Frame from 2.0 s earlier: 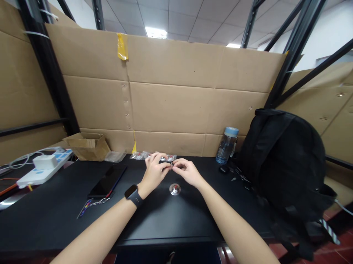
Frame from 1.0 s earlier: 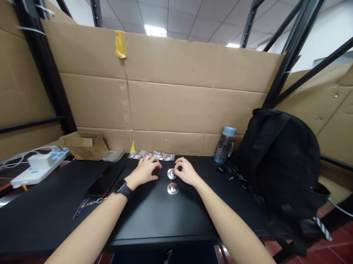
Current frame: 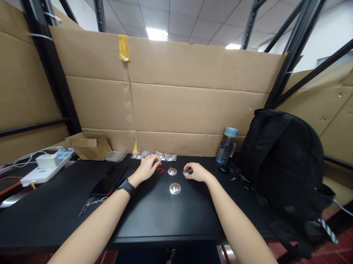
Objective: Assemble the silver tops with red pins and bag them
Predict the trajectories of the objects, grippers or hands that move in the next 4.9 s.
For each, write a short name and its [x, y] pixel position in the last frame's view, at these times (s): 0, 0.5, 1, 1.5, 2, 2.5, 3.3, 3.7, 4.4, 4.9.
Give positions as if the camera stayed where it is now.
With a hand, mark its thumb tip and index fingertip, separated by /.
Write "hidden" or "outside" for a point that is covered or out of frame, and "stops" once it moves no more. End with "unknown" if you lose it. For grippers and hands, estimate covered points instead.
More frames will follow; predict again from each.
silver top with red pin: [172, 172] [172, 172] [172, 172] [172, 172] [172, 172] [172, 172] [171, 171] [176, 176] [180, 179] [179, 181]
small clear plastic bag: hidden hidden hidden hidden [119, 155] [118, 156] [142, 143] [168, 168] stops
left hand: [160, 161]/[160, 163] [165, 165]/[165, 166] [165, 169]/[165, 171] [154, 165]/[155, 165] [123, 155]/[122, 153] [126, 159]/[122, 159] [142, 157]/[149, 148] [159, 172]/[170, 168] [178, 188]/[178, 187] [172, 178]/[171, 180]
right hand: [187, 178]/[184, 172] [186, 173]/[184, 169] [185, 174]/[183, 170] [186, 177]/[184, 172] [185, 176]/[184, 171] [184, 176]/[182, 172] [176, 173]/[170, 172] [180, 173]/[172, 174] [181, 176]/[180, 178] [182, 178]/[183, 179]

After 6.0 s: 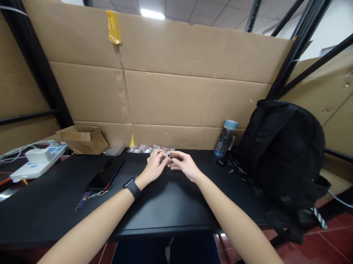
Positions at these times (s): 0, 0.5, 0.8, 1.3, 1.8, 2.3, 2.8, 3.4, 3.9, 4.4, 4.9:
silver top with red pin: [169, 158] [178, 157] [181, 157] [181, 162] [182, 173] [180, 173] [178, 172] [182, 172] [178, 172] [174, 172] [173, 172]
silver top with red pin: [171, 159] [181, 158] [184, 157] [183, 162] [184, 173] [181, 173] [180, 172] [183, 172] [179, 172] [176, 171] [174, 171]
small clear plastic bag: [165, 161] [166, 161] [169, 165] [172, 170] [173, 169] [171, 169] stops
left hand: [168, 158]/[168, 159] [168, 169]/[168, 165] [168, 171]/[170, 165] [172, 175]/[171, 179] [173, 185]/[177, 182] [172, 192]/[176, 184] [170, 195]/[177, 186] [165, 193]/[173, 184] [162, 195]/[173, 186] [162, 195]/[173, 184] [161, 192]/[171, 185]
right hand: [172, 160]/[171, 153] [175, 163]/[176, 152] [178, 161]/[178, 153] [177, 171]/[174, 160] [181, 182]/[181, 178] [178, 183]/[179, 178] [178, 180]/[178, 177] [183, 182]/[182, 177] [177, 181]/[178, 175] [175, 174]/[174, 164] [174, 168]/[172, 158]

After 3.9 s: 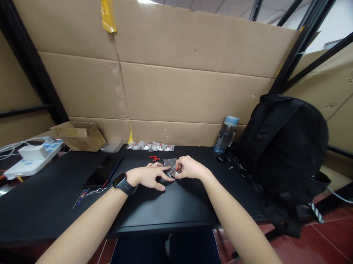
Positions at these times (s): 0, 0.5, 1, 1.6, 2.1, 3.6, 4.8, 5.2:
silver top with red pin: [178, 169] [174, 169] [172, 169] [172, 167] [173, 161] [175, 166] [141, 147] [141, 147]
silver top with red pin: [179, 169] [175, 167] [174, 167] [173, 168] [174, 161] [177, 166] [142, 147] [142, 147]
small clear plastic bag: [170, 168] [171, 167] [170, 168] [172, 167] [171, 158] [174, 166] [140, 147] [140, 147]
left hand: [162, 192]/[173, 182] [162, 192]/[173, 181] [161, 189]/[171, 182] [167, 169]/[167, 168] [166, 161]/[165, 160] [171, 168]/[172, 168] [136, 146]/[135, 142] [123, 138]/[117, 135]
right hand: [177, 178]/[177, 172] [175, 171]/[174, 161] [174, 165]/[171, 154] [178, 167]/[178, 166] [177, 160]/[178, 161] [182, 169]/[176, 165] [183, 157]/[182, 155] [186, 160]/[184, 157]

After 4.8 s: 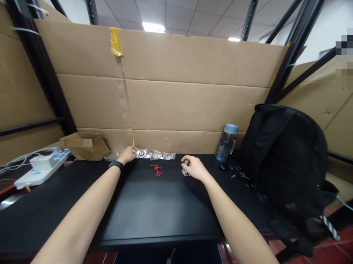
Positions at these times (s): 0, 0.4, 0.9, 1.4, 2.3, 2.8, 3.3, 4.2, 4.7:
silver top disc: [185, 172] [186, 171] [185, 171] [186, 172] [186, 172] [186, 172] [185, 171] [168, 162] [167, 164]
small clear plastic bag: hidden [117, 154] [115, 151] [116, 154] [108, 149] [169, 157] stops
small red pin: hidden hidden hidden hidden hidden hidden [159, 173] [164, 164] [164, 164]
left hand: [137, 154]/[136, 151] [124, 147]/[120, 144] [117, 147]/[113, 148] [122, 154]/[118, 158] [110, 154]/[109, 152] [160, 168]/[167, 164] [158, 174]/[159, 175] [163, 166]/[165, 160] [163, 167]/[165, 164]
right hand: [183, 165]/[181, 163] [186, 169]/[184, 165] [186, 176]/[183, 168] [185, 178]/[182, 171] [185, 180]/[182, 172] [185, 179]/[181, 171] [186, 175]/[182, 171] [171, 172]/[170, 160] [168, 174]/[168, 160]

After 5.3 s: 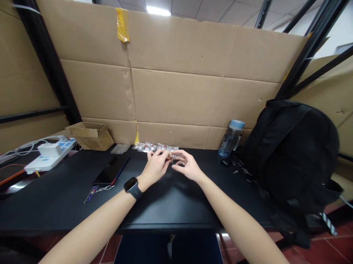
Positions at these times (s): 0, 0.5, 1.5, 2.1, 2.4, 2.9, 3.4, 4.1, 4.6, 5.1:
silver top disc: [172, 158] [172, 159] [175, 165] [179, 171] stops
silver top disc: hidden hidden hidden hidden [190, 168] [191, 167] [191, 166] [176, 160] [174, 159] [173, 158]
small red pin: [169, 158] [169, 159] [176, 161] [180, 169] stops
small red pin: hidden hidden hidden hidden hidden hidden [164, 167] [172, 161] [170, 158] [170, 157]
left hand: [168, 160]/[171, 159] [168, 160]/[170, 160] [173, 165]/[174, 161] [167, 171]/[169, 164] [162, 167]/[163, 165] [159, 165]/[167, 166] [162, 167]/[162, 170] [173, 162]/[173, 163] [170, 158]/[171, 158] [170, 157]/[171, 158]
right hand: [173, 167]/[173, 155] [172, 167]/[174, 157] [179, 165]/[180, 167] [180, 168]/[181, 170] [191, 168]/[188, 163] [193, 172]/[189, 167] [192, 169]/[191, 163] [177, 166]/[177, 157] [174, 166]/[175, 155] [174, 166]/[175, 156]

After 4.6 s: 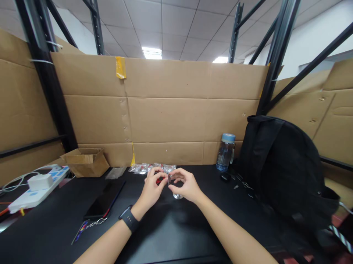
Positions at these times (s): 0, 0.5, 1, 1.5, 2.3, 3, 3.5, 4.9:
silver top disc: [178, 195] [178, 195] [178, 195] [178, 195] [178, 194] [180, 191] [181, 193] [175, 175]
silver top disc: [170, 180] [169, 178] [170, 178] [171, 182] [169, 194] [164, 195] [164, 194] [169, 173]
small red pin: [179, 191] [179, 191] [179, 191] [179, 191] [178, 190] [181, 187] [182, 189] [177, 174]
small red pin: [167, 179] [167, 178] [168, 178] [169, 180] [168, 190] [164, 191] [164, 190] [164, 172]
left hand: [166, 178]/[168, 179] [167, 178]/[168, 178] [167, 178]/[168, 179] [170, 184]/[172, 178] [170, 190]/[169, 190] [164, 191]/[166, 193] [163, 188]/[163, 191] [165, 177]/[165, 174]
right hand: [170, 187]/[171, 175] [170, 187]/[171, 176] [171, 181]/[171, 180] [175, 186]/[174, 187] [176, 191]/[174, 189] [183, 190]/[182, 192] [184, 190]/[184, 193] [178, 171]/[174, 169]

